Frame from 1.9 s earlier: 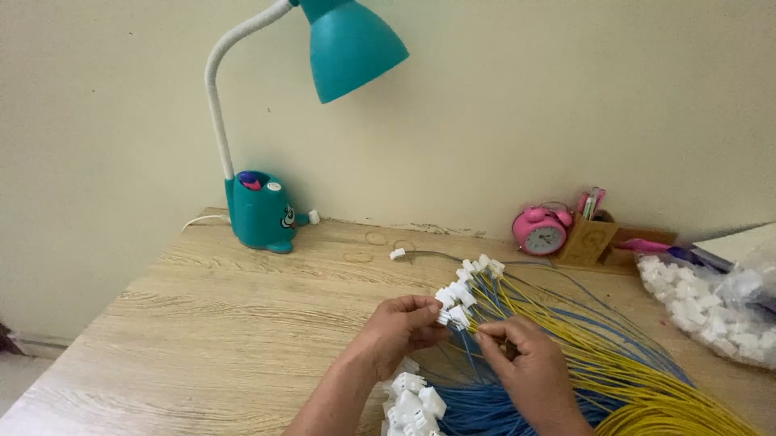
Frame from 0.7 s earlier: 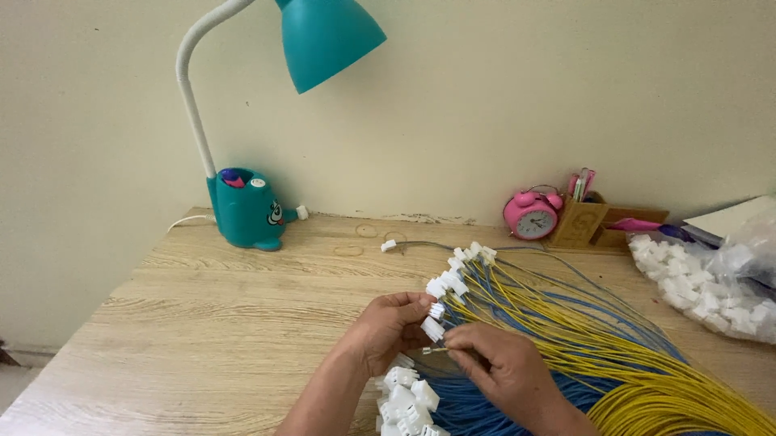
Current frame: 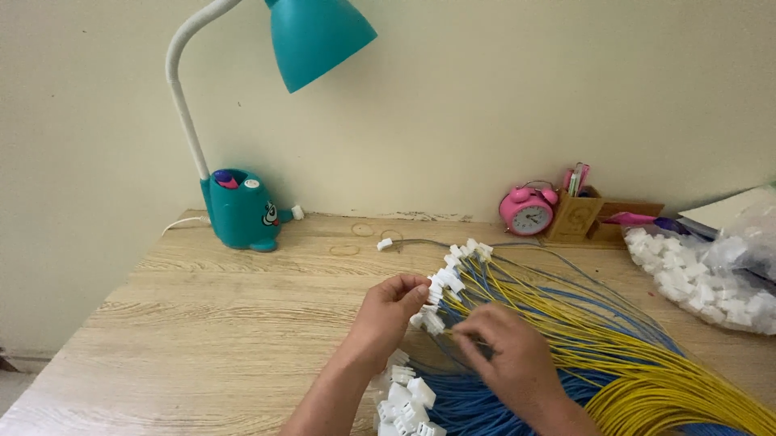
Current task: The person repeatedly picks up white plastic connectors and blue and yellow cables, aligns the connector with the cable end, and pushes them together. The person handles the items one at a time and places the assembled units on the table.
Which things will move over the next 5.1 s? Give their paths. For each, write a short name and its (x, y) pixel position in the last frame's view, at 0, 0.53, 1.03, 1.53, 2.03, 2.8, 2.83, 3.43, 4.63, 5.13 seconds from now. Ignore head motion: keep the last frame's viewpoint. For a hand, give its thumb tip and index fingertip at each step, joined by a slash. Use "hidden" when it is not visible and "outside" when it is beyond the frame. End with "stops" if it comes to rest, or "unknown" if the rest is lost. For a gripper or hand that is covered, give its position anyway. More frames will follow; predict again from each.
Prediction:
white connector with blue cable: (434, 294) (437, 308) (438, 308) (437, 308) (444, 311) (447, 314) (448, 314) (447, 308) hidden hidden
white connector with blue cable: (433, 322) (431, 327) (431, 328) (431, 329) (433, 330) (435, 333) (435, 333) (437, 349) hidden hidden
yellow cable: (458, 332) (472, 320) (475, 321) (470, 323) (470, 323) (472, 327) (472, 328) (475, 326) hidden hidden
left hand: (426, 289)/(431, 287) (428, 299)/(436, 298) (430, 297)/(437, 300) (431, 295)/(433, 305) (440, 297)/(441, 306) (444, 298)/(441, 308) (443, 298)/(441, 308) (440, 296)/(442, 299) (409, 351)/(415, 314) (385, 335)/(403, 301)
right hand: (458, 335)/(457, 334) (473, 323)/(474, 325) (476, 323)/(478, 329) (465, 326)/(472, 329) (464, 329)/(465, 322) (466, 329)/(467, 324) (466, 329)/(467, 324) (449, 353)/(465, 294) (454, 300)/(466, 293) (438, 357)/(441, 337)

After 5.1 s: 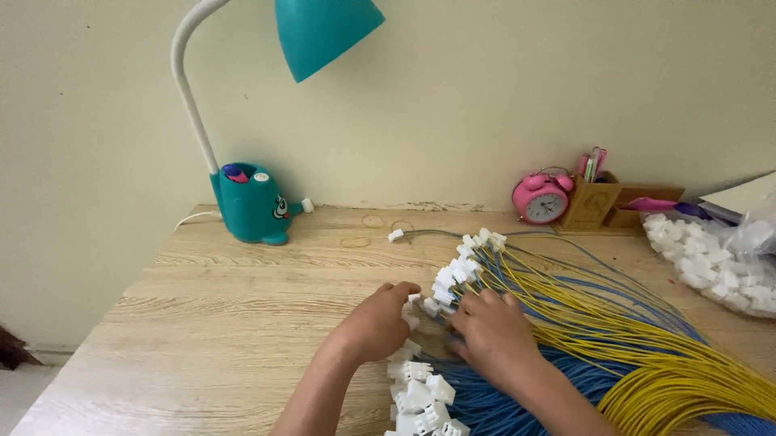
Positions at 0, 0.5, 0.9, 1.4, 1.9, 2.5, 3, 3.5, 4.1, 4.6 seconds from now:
white connector with blue cable: hidden (415, 295) (435, 289) (424, 278) (441, 280) (447, 282) (450, 291) stops
white connector with blue cable: hidden (413, 311) (418, 308) (425, 303) (431, 313) stops
yellow cable: hidden hidden hidden hidden hidden outside (499, 277) (479, 303) (482, 307) (481, 309)
left hand: (399, 325)/(417, 291) (385, 308)/(399, 273) (422, 261)/(433, 273) (427, 289)/(432, 261) (447, 287)/(447, 271) (462, 288)/(458, 278) (451, 290)/(455, 278) (442, 292)/(445, 278) stops
right hand: (453, 346)/(455, 326) (452, 333)/(465, 334) (470, 329)/(478, 329) (488, 326)/(484, 316) outside outside (499, 281)/(492, 283) (480, 305)/(474, 300) (481, 306)/(477, 318) (480, 312)/(480, 319)

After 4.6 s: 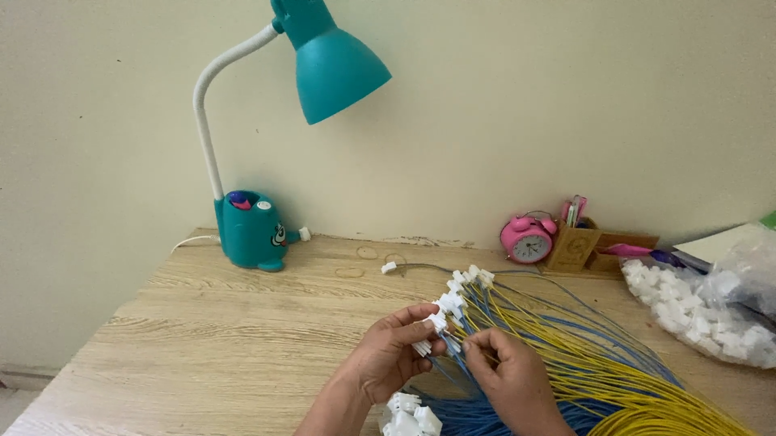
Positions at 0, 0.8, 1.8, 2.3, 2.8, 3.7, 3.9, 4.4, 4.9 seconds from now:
white connector with blue cable: (436, 322) (440, 323) (442, 325) (444, 326) (445, 329) (447, 320) (478, 283) hidden hidden
white connector with blue cable: (422, 348) (429, 349) hidden hidden hidden (428, 349) (420, 322) (428, 315) (437, 319)
yellow cable: (468, 343) (475, 348) (473, 345) (473, 346) (472, 349) (473, 342) (497, 312) hidden hidden
left hand: (435, 325)/(435, 311) (440, 327)/(440, 315) (441, 328)/(444, 317) (443, 328)/(447, 322) (442, 330)/(448, 324) (442, 324)/(442, 308) (429, 321)/(427, 305) (435, 322)/(435, 306) (441, 322)/(440, 307)
right hand: (467, 345)/(467, 352) (469, 352)/(473, 356) (468, 345)/(468, 349) (467, 346)/(465, 347) (469, 347)/(467, 352) (461, 353)/(462, 334) (478, 315)/(489, 301) (476, 311)/(482, 321) outside

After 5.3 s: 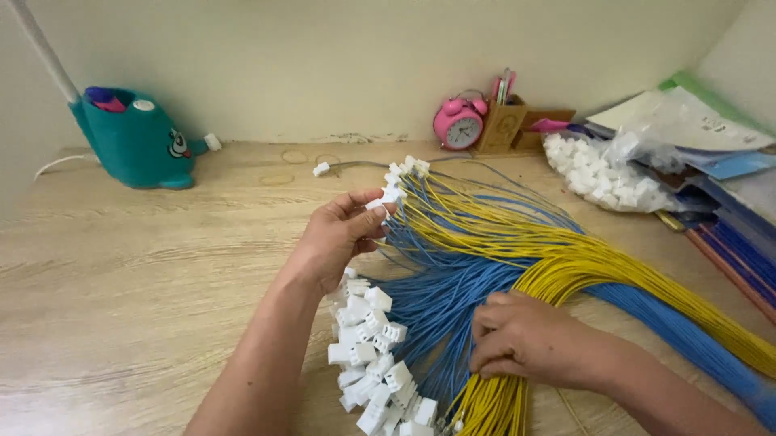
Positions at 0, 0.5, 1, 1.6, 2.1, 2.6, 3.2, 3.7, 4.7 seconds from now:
yellow cable: (478, 369) (485, 289) (441, 212) (443, 220) (441, 219) (434, 232) (433, 230) (430, 233) (425, 232)
right hand: (475, 378)/(472, 374) (490, 278)/(480, 294) (441, 211)/(440, 218) (448, 218)/(448, 231) (443, 221)/(450, 241) (434, 233)/(445, 245) (437, 236)/(448, 245) (436, 238)/(443, 244) (426, 234)/(430, 238)

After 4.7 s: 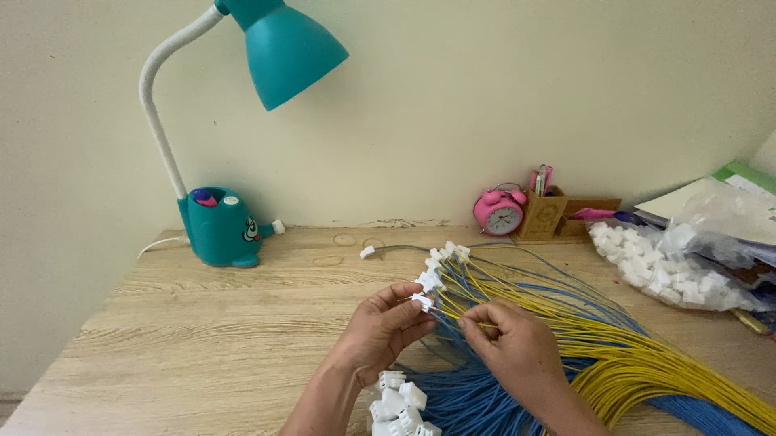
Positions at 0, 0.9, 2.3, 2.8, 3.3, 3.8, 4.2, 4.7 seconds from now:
white connector with blue cable: (422, 302) (428, 305) (421, 301) (417, 285) (419, 287) hidden hidden hidden
yellow cable: (463, 320) (460, 322) (451, 319) (448, 300) hidden hidden hidden hidden
white connector with blue cable: hidden hidden hidden hidden hidden (395, 323) (418, 314) (417, 298)
white connector with blue cable: hidden hidden hidden hidden hidden (395, 341) (403, 334) (412, 325)
left hand: (419, 304)/(419, 291) (424, 307)/(424, 295) (418, 303)/(416, 292) (417, 304)/(423, 299) (407, 299)/(416, 299) (387, 282)/(393, 278) (413, 293)/(422, 286) (417, 299)/(420, 300)
right hand: (464, 322)/(468, 327) (460, 321)/(461, 329) (445, 337)/(445, 323) (441, 302)/(442, 304) (429, 380)/(430, 377) (436, 357)/(437, 366) (457, 341)/(458, 354) (482, 392)/(476, 388)

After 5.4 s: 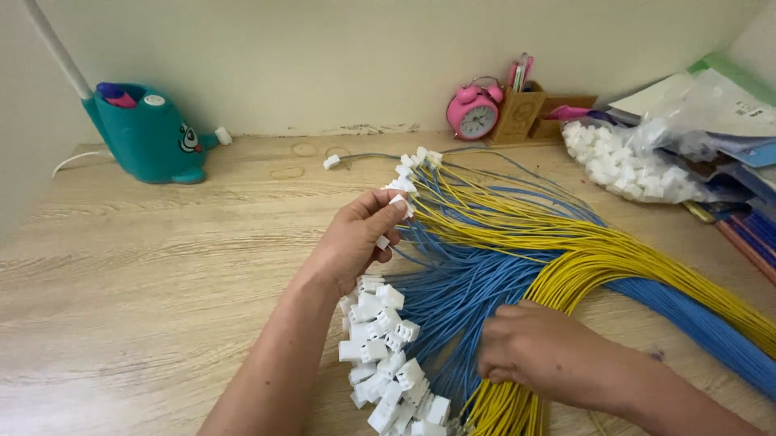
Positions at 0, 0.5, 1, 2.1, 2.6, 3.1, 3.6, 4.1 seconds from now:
yellow cable: (489, 373) (485, 234) (441, 227) (440, 231) (433, 230) stops
right hand: (485, 383)/(489, 380) (495, 237)/(481, 235) (443, 226)/(441, 238) (441, 230)/(449, 247) (433, 230)/(437, 242) (431, 228)/(429, 238) (432, 226)/(429, 232) (426, 231)/(423, 238)

